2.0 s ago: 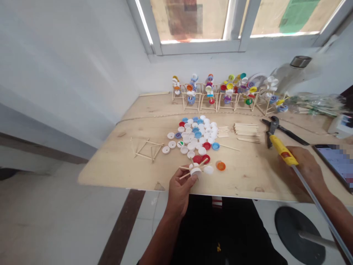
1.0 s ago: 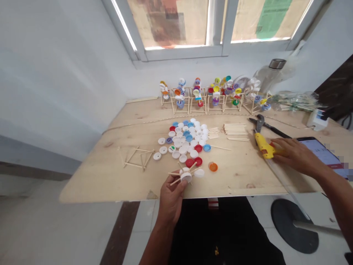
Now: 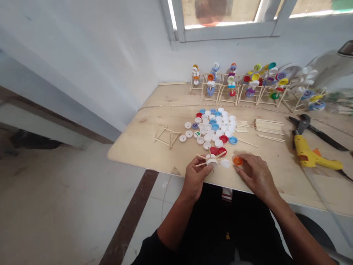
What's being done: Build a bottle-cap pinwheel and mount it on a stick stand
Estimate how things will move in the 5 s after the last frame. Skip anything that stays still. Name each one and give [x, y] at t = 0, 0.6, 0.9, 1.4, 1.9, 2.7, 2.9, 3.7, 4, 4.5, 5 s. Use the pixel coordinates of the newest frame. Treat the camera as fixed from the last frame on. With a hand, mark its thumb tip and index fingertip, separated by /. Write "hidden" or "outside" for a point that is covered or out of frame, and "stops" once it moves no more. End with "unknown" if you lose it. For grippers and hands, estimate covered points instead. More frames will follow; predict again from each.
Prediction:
white cap pinwheel with stick spokes: [211, 160] [212, 161] [213, 162] [213, 165] [219, 159] [224, 133] [224, 128] [223, 130] stops
orange bottle cap: [237, 160] [238, 161] [241, 161] [242, 160] [242, 152] [246, 129] [247, 130] [244, 132] [243, 133] stops
left hand: [214, 166]/[208, 160] [215, 167]/[209, 161] [215, 167]/[208, 162] [214, 169]/[208, 163] [220, 161]/[216, 156] [224, 133]/[219, 129] [223, 128]/[218, 124] [223, 129]/[220, 125] [225, 131]/[221, 126] stops
right hand: [237, 167]/[237, 158] [239, 166]/[238, 159] [240, 165]/[239, 158] [241, 164]/[240, 156] [242, 156]/[239, 150] [247, 131]/[245, 128] [249, 133]/[246, 129] [245, 136]/[244, 130] [244, 136]/[243, 130] stops

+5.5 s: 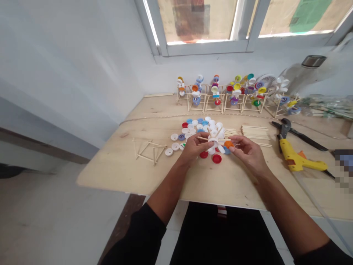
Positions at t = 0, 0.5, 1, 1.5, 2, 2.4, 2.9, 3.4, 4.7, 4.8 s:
white cap pinwheel with stick spokes: [214, 142] [215, 143] [215, 143] [215, 143] [212, 143] [214, 145] [221, 151] [222, 147] [213, 140] [214, 141]
orange bottle cap: [228, 144] [228, 144] [228, 145] [227, 145] [226, 145] [226, 152] [230, 164] [229, 157] [223, 148] [223, 148]
blue bottle cap: [227, 150] [227, 150] [227, 150] [227, 150] [227, 150] hidden hidden hidden [234, 142] [236, 139]
left hand: [215, 145]/[211, 140] [216, 145]/[213, 140] [216, 145]/[212, 141] [215, 145]/[212, 141] [214, 143]/[210, 139] [215, 144]/[213, 141] [223, 155]/[220, 149] [220, 150]/[217, 145] [213, 142]/[208, 138] [214, 143]/[208, 138]
right hand: [228, 148]/[228, 140] [228, 148]/[227, 140] [227, 148]/[226, 141] [227, 149]/[226, 141] [230, 146]/[228, 139] [233, 146]/[228, 142] [225, 155]/[223, 150] [230, 148]/[228, 145] [233, 144]/[232, 140] [235, 142]/[233, 139]

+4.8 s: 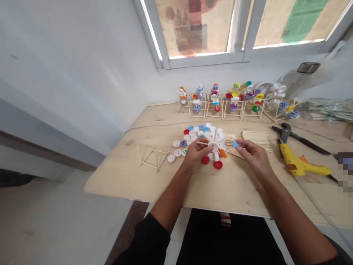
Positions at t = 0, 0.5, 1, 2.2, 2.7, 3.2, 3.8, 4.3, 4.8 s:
yellow hot glue gun: [296, 163] [296, 163] [296, 163] [296, 163] [292, 160] [304, 144] [243, 154] stops
orange bottle cap: [223, 154] [224, 156] [224, 157] [219, 149] [220, 148] [220, 146] [217, 141] stops
blue bottle cap: [235, 144] [229, 150] [228, 151] [228, 161] stops
left hand: [214, 149]/[208, 144] [217, 151]/[211, 146] [217, 152]/[212, 147] [208, 143]/[205, 140] [209, 144]/[204, 142] [210, 144]/[205, 141] [212, 145]/[204, 139] [213, 147]/[205, 140] [214, 148]/[206, 140]
right hand: [235, 148]/[233, 144] [230, 152]/[227, 147] [229, 154]/[225, 148] [270, 152]/[265, 145] [303, 169]/[295, 156] [291, 156]/[285, 146] [236, 159]/[234, 159] stops

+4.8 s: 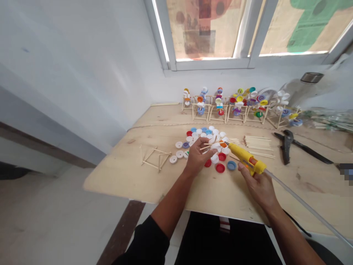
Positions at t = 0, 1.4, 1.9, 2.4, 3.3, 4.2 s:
yellow hot glue gun: [248, 159] [250, 158] [253, 157] [296, 158] [297, 168] [297, 171]
right hand: [239, 164]/[237, 166] [242, 162]/[241, 168] [243, 161]/[241, 164] [286, 163]/[288, 160] [308, 179]/[303, 165] [232, 167]/[230, 163]

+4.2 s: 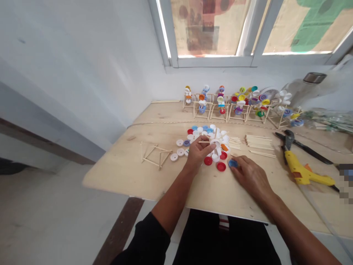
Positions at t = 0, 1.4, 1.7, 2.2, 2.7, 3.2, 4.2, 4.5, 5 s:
orange bottle cap: [224, 147] [227, 156] [227, 157] [227, 157] [227, 157] [228, 158] [223, 154] [221, 152] [222, 156]
blue bottle cap: [233, 163] [231, 151] [231, 152] [232, 152] [232, 152] [233, 153] [228, 149] [225, 146] [228, 152]
red bottle cap: [221, 166] [221, 166] [221, 166] [221, 166] [221, 166] [221, 166] [221, 166] [221, 166] [228, 162]
left hand: [218, 146]/[211, 143] [220, 150]/[215, 144] [221, 149]/[216, 144] [220, 148]/[215, 144] [220, 149]/[216, 144] [221, 150]/[217, 145] [217, 146]/[212, 142] [212, 142]/[210, 141] [216, 147]/[213, 144]
right hand: [233, 166]/[231, 162] [234, 154]/[230, 148] [234, 153]/[232, 152] [232, 158]/[230, 151] [233, 159]/[231, 153] [233, 158]/[231, 154] [239, 158]/[237, 147] [226, 165]/[225, 161] [226, 166]/[225, 160]

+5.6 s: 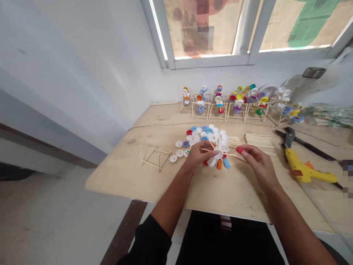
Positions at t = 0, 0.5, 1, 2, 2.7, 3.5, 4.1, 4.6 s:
yellow hot glue gun: [302, 169] [302, 169] [302, 169] [302, 169] [302, 169] [275, 166] [254, 165] [251, 165]
white cap pinwheel with stick spokes: [218, 153] [216, 152] [223, 161] [227, 158] [220, 153] [215, 146] [216, 147] [217, 148]
orange bottle cap: [220, 164] [217, 162] [219, 173] [219, 168] [216, 161] [214, 154] hidden hidden
blue bottle cap: [226, 163] [223, 161] [226, 174] [226, 170] [223, 163] [221, 154] [222, 151] [223, 151]
red bottle cap: [240, 149] [230, 162] hidden hidden [230, 162] stops
left hand: [220, 153]/[216, 148] [218, 151]/[214, 147] [226, 164]/[223, 148] [227, 164]/[226, 159] [220, 153]/[218, 149] [215, 148]/[212, 143] [219, 152]/[211, 145] [220, 153]/[212, 146]
right hand: [241, 152]/[238, 149] [229, 165]/[228, 162] [230, 163]/[227, 158] [228, 162]/[229, 161] [312, 172]/[306, 161] unknown

